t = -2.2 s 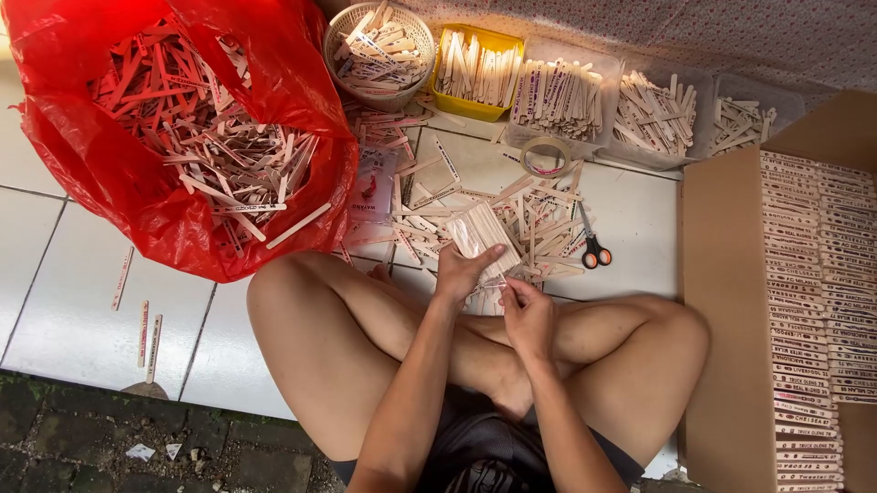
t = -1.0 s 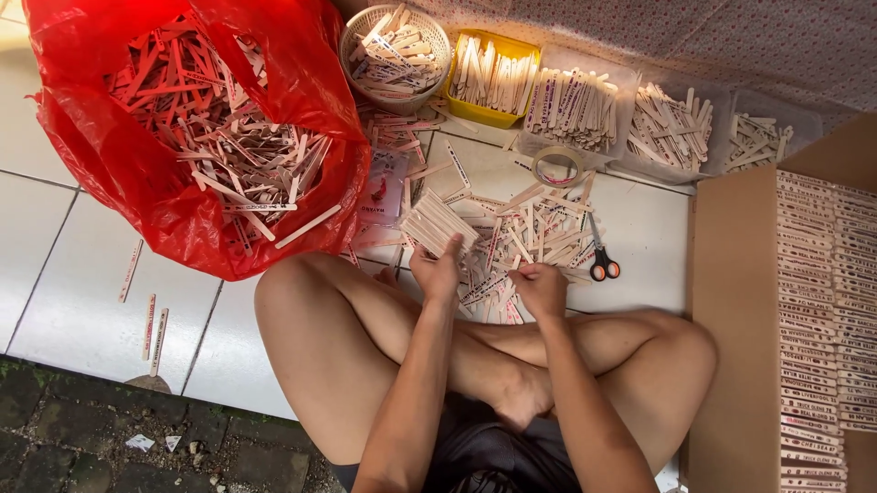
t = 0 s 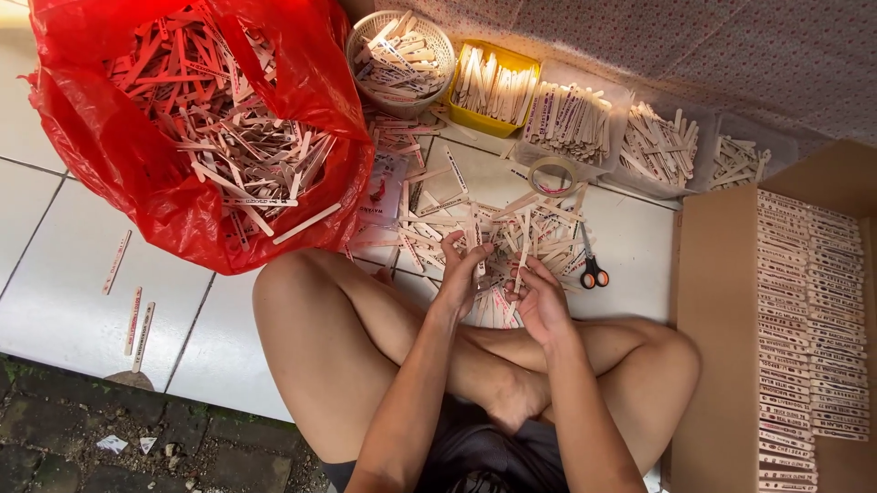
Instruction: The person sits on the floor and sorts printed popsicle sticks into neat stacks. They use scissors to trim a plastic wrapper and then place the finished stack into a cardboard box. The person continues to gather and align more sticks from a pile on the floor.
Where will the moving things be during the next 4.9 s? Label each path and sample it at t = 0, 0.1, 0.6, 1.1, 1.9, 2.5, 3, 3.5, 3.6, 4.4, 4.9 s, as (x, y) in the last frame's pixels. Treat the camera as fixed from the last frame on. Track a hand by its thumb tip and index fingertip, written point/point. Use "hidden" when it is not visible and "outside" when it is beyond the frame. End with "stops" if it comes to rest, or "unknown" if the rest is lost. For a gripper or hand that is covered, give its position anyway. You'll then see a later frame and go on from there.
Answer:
stack of popsicle sticks in clear plastic wrapper: (473, 246) (477, 248) (458, 236) (483, 245) (455, 244) (453, 243) (459, 242) (463, 241) (465, 241) (464, 242) (495, 261)
printed popsicle stick: hidden hidden hidden (533, 250) (490, 290) (493, 290) (490, 288) (492, 286) (494, 288) (529, 293) (547, 269)
left hand: (492, 243)/(463, 233) (482, 248)/(478, 235) (462, 228)/(457, 231) (493, 238)/(483, 239) (481, 230)/(463, 233) (480, 228)/(462, 233) (485, 236)/(466, 235) (492, 239)/(472, 232) (499, 238)/(478, 230) (495, 237)/(477, 237) (520, 271)/(504, 264)
right hand: (520, 270)/(515, 254) (519, 272)/(514, 259) (474, 305)/(470, 298) (524, 258)/(524, 272) (499, 312)/(497, 294) (503, 306)/(499, 294) (496, 304)/(495, 287) (501, 304)/(496, 283) (501, 304)/(497, 286) (518, 307)/(514, 321) (503, 289)/(534, 292)

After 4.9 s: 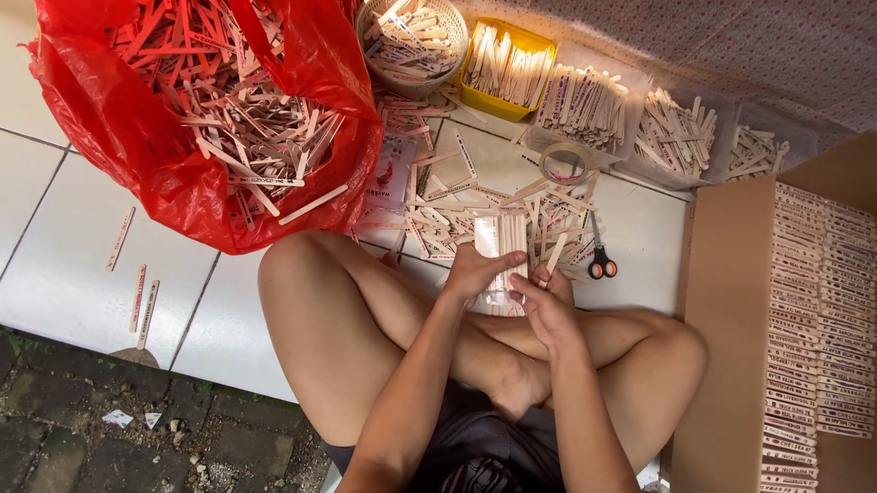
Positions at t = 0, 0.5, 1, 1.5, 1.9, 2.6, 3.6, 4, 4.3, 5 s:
stack of popsicle sticks in clear plastic wrapper: (502, 246) (471, 237) (461, 234) (462, 234) (471, 235) (463, 236) (498, 243) stops
printed popsicle stick: (555, 256) (494, 292) (492, 283) (490, 284) (492, 279) (487, 278) hidden hidden hidden hidden
left hand: (528, 257)/(511, 250) (500, 228)/(483, 227) (483, 228)/(465, 232) (484, 229)/(468, 231) (495, 221)/(482, 227) (481, 224)/(468, 234) (515, 251)/(502, 243) (514, 249)/(496, 244) (513, 247)/(501, 242) (521, 252)/(473, 230)
right hand: (509, 276)/(541, 279) (501, 303)/(495, 283) (498, 295)/(496, 280) (494, 293)/(486, 275) (498, 294)/(490, 277) (493, 292)/(486, 275) (519, 290)/(522, 293) (526, 293)/(524, 294) (526, 292)/(519, 286) (502, 276)/(505, 266)

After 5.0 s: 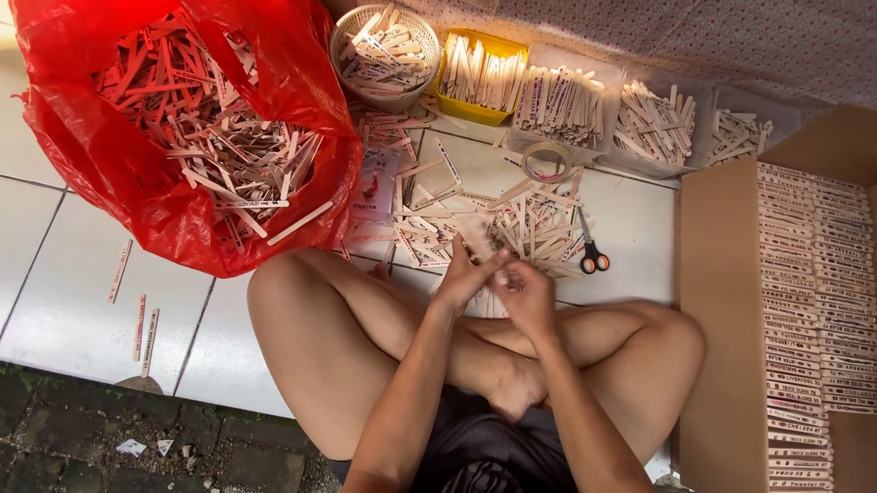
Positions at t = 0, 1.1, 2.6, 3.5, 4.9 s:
stack of popsicle sticks in clear plastic wrapper: (482, 246) (469, 240) (451, 241) (449, 241) (474, 238)
left hand: (508, 252)/(462, 234) (492, 224)/(482, 232) (465, 223)/(447, 243) (463, 221)/(459, 230) (506, 241)/(490, 235)
right hand: (493, 277)/(495, 267) (479, 261)/(483, 253) (484, 295)/(483, 282) (487, 298)/(484, 282) (511, 291)/(511, 289)

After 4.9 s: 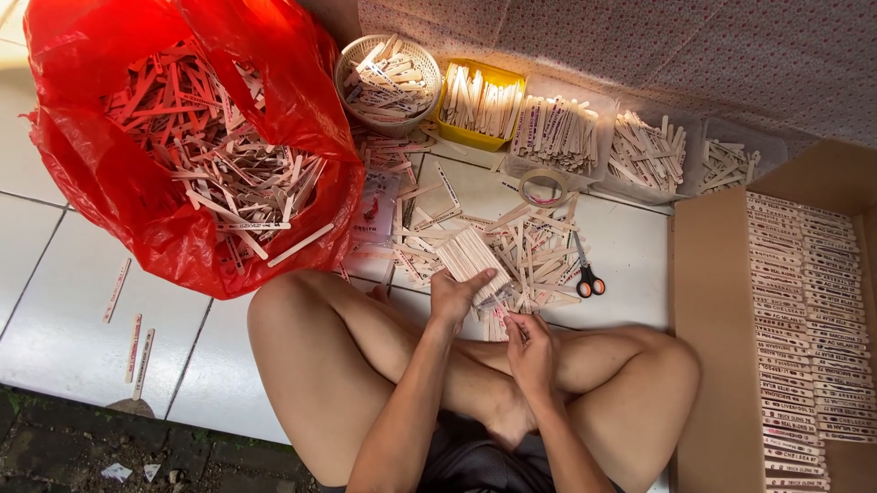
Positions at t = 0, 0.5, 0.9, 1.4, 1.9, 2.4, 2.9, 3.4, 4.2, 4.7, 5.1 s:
stack of popsicle sticks in clear plastic wrapper: (473, 264) (477, 272) (480, 279) (496, 287) (494, 289) (493, 282) (494, 280) (500, 264) stops
black and orange scissors: (585, 270) (585, 270) (585, 270) (585, 270) (585, 270) (585, 270) (585, 270) (592, 266) (632, 209) (592, 225) (583, 227)
roll of clear tape: (544, 188) (544, 188) (544, 188) (544, 188) (544, 188) (544, 188) (544, 188) (544, 188) (537, 205) (544, 224) (551, 218)
left hand: (505, 268)/(488, 261) (504, 274)/(490, 270) (506, 280)/(491, 276) (515, 295)/(505, 289) (513, 303)/(504, 289) (512, 286)/(501, 282) (517, 283)/(497, 283) (503, 270)/(488, 241) (530, 195)/(538, 186) (534, 214)/(544, 204) (536, 201)/(554, 197)
right hand: (509, 317)/(509, 315) (505, 320)/(506, 319) (503, 321)/(501, 313) (504, 319)/(534, 320) (500, 317)/(507, 306) (498, 310)/(519, 284) (500, 317)/(522, 272) (587, 290)/(599, 280) (594, 234)/(600, 223) (543, 240)/(557, 238) (539, 243)/(555, 239)

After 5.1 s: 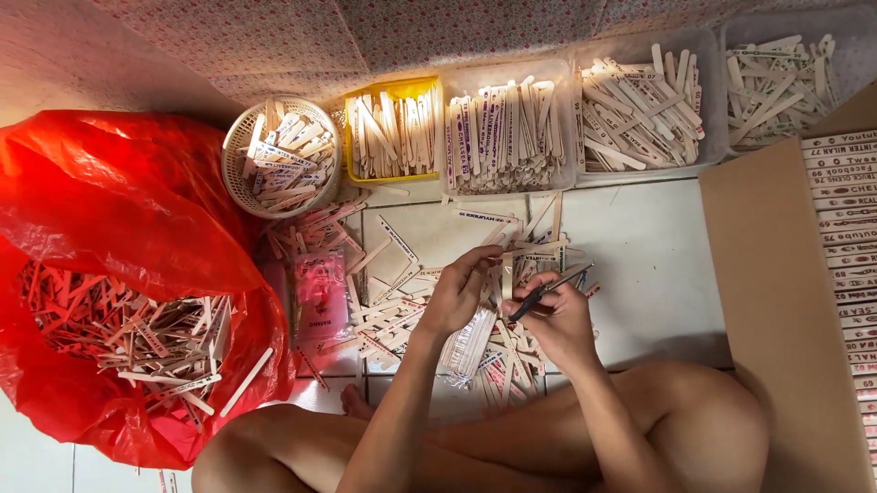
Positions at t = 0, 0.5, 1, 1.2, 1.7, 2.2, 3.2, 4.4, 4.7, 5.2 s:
black and orange scissors: (543, 290) (536, 294) (541, 279) (540, 279) (536, 270) (581, 312) (586, 290) (603, 294) stops
roll of clear tape: (506, 278) (501, 287) (508, 299) (509, 303) (506, 302) (507, 294) (508, 297) (504, 292) (505, 300) (509, 238)
left hand: (478, 265)/(504, 247) (502, 276)/(505, 269) (509, 283)/(513, 285) (510, 286)/(513, 290) (513, 335)/(516, 282) (508, 333)/(514, 278) (507, 333)/(514, 262) (506, 324)/(492, 230) (501, 292)/(490, 234) (502, 208)/(496, 161)
right hand: (503, 307)/(527, 290) (498, 313)/(519, 294) (501, 300)/(520, 284) (498, 296)/(517, 283) (520, 295)/(529, 272) (592, 351)/(597, 317) (606, 325)/(596, 300) (513, 326)/(511, 308) (517, 327)/(510, 312) (508, 257)/(511, 243)

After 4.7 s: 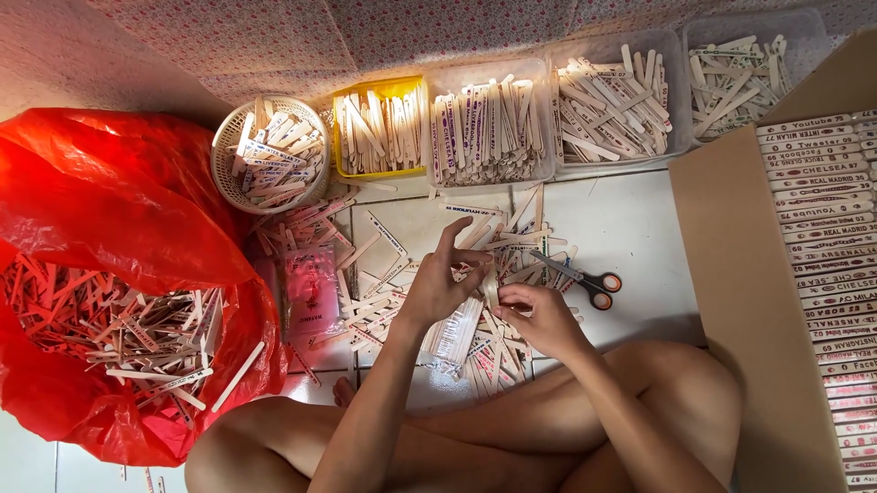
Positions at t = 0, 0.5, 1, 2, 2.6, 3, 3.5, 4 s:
stack of popsicle sticks in clear plastic wrapper: (455, 331) (455, 331) (455, 331) (455, 331) (444, 331) (456, 367) (472, 411) (471, 405)
roll of clear tape: (489, 288) (491, 227) (486, 214) (484, 223) stops
strip of clear tape: hidden hidden hidden (456, 296) (455, 333) (455, 353) (467, 386) (466, 377)
left hand: (484, 277)/(473, 222) (483, 197)/(477, 152) (482, 185)/(460, 124) (440, 290)/(452, 298) (420, 346)/(422, 328) (440, 363)/(439, 346) (457, 392)/(457, 379) (459, 389)/(432, 364)
right hand: (501, 312)/(494, 298) (491, 245)/(494, 232) (478, 234)/(485, 222) (471, 309)/(474, 269) (453, 358)/(484, 319) (493, 363)/(525, 329) (489, 401)/(546, 350) (486, 385)/(568, 340)

